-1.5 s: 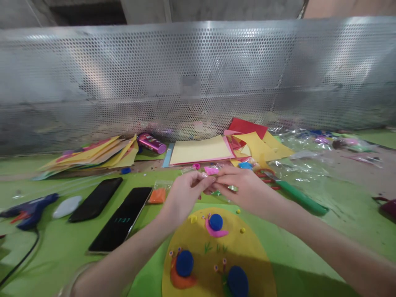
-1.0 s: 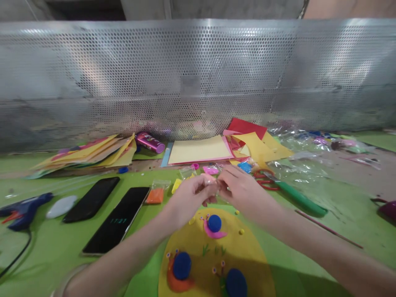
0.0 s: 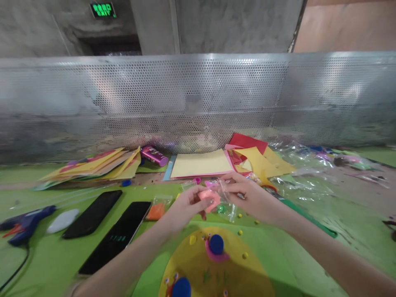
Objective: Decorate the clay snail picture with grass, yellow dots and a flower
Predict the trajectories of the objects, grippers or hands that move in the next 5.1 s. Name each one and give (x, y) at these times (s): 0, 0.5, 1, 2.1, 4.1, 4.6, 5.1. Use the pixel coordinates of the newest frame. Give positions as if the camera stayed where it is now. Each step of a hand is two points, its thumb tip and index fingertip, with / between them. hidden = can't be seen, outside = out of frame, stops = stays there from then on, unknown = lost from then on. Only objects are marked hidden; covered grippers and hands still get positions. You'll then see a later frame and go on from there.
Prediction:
bag of salmon-pink clay: (212, 199) (208, 203) (208, 206) (208, 206) (192, 197) stops
left hand: (214, 199)/(214, 197) (213, 198)/(214, 201) (214, 199)/(208, 210) (214, 196)/(208, 211) (198, 192)/(194, 196) unknown
right hand: (226, 192)/(223, 206) (221, 199)/(214, 206) (221, 201)/(223, 216) (227, 194)/(221, 199) (265, 209)/(266, 212) (266, 208)/(264, 216) (266, 215)/(268, 218)

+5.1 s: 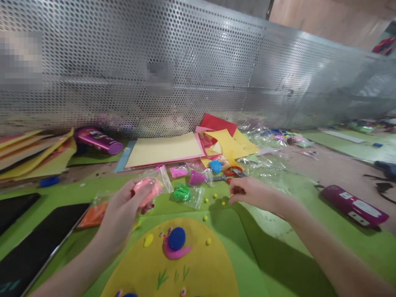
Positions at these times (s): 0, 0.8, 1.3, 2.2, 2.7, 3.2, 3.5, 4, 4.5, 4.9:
bag of salmon-pink clay: (148, 189) (149, 189) (149, 189) hidden hidden (143, 184) (147, 184) (173, 205) (181, 218) (183, 229)
right hand: (232, 195)/(233, 198) (238, 192)/(227, 198) (229, 200)/(231, 203) (232, 195)/(233, 199) (233, 197)/(229, 201) (237, 186)/(227, 188) (235, 170)/(227, 170) (198, 208)/(202, 219) (201, 210)/(212, 225) (206, 207)/(218, 222)

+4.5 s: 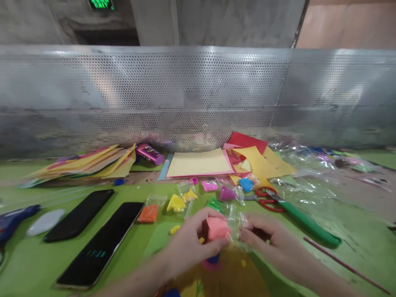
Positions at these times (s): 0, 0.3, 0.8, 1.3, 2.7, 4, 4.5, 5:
bag of salmon-pink clay: (221, 229) (223, 239) (166, 180) hidden (161, 198) stops
small yellow clay flower: hidden hidden hidden hidden (221, 234) (230, 245) (236, 252) (238, 256)
left hand: (227, 240)/(225, 223) (229, 251)/(228, 230) (183, 195)/(179, 179) unknown
right hand: (237, 227)/(248, 245) (242, 224)/(253, 244) (266, 197)/(262, 206) (257, 226)/(255, 231) (269, 217)/(266, 220) (244, 230)/(241, 229) (242, 250)/(232, 247) (243, 258)/(230, 252)

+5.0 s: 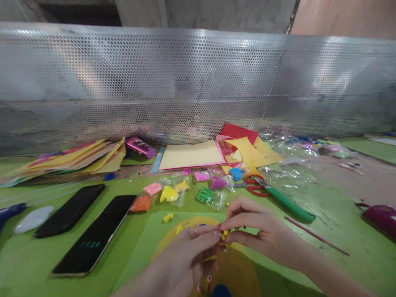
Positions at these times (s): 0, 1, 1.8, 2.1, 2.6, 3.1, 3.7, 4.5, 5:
small yellow clay flower: (224, 235) (227, 241) (211, 223) (215, 225) (218, 229) (219, 231) (218, 234) (212, 222) (210, 220)
left hand: (225, 230)/(227, 231) (226, 234)/(226, 228) (212, 220)/(210, 217) (215, 220)/(213, 220) (216, 223)/(217, 222) (218, 224)/(218, 227) (222, 225)/(225, 230) (213, 216)/(209, 220) (213, 215)/(210, 221)
right hand: (228, 236)/(216, 232) (228, 237)/(222, 227) (230, 201)/(228, 203) (227, 225)/(222, 223) (226, 229)/(217, 227) (225, 230)/(217, 228) (226, 232)/(214, 231) (256, 203)/(251, 204) (248, 201)/(247, 201)

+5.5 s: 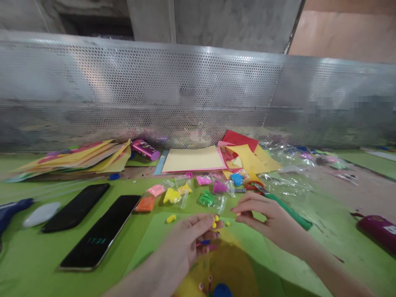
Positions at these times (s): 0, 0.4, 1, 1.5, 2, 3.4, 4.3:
small yellow clay flower: (215, 221) (217, 223) (220, 231) (221, 234) (221, 235) (224, 239) (225, 238)
tiny pink clay ball: (238, 214) (230, 226) (222, 235) (223, 234) (224, 234) hidden hidden
left hand: (216, 216)/(216, 221) (217, 217)/(214, 221) (219, 224)/(217, 230) (218, 224)/(216, 232) (217, 224)/(219, 232) (225, 231)/(224, 239) (222, 227)/(225, 240)
right hand: (239, 216)/(233, 217) (233, 227)/(226, 226) (228, 237)/(221, 235) (229, 232)/(223, 232) (228, 231)/(219, 228) (223, 244)/(220, 237) (225, 243)/(221, 238)

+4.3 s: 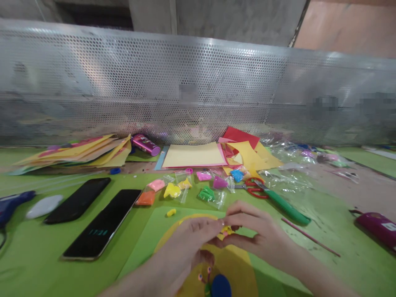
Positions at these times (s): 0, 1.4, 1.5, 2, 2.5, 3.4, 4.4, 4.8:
small yellow clay flower: (225, 232) (221, 218) (221, 218) (220, 219) (220, 218) (211, 209) (220, 222) (221, 222)
left hand: (222, 221)/(225, 233) (220, 215)/(221, 217) (220, 216)/(220, 217) (219, 214)/(219, 216) (219, 215)/(221, 216) (211, 206)/(210, 207) (220, 219)/(218, 215) (222, 220)/(221, 212)
right hand: (224, 237)/(221, 232) (228, 217)/(218, 215) (227, 216)/(217, 214) (226, 219)/(217, 215) (227, 217)/(221, 218) (234, 228)/(230, 232) (229, 223)/(217, 215) (228, 223)/(217, 219)

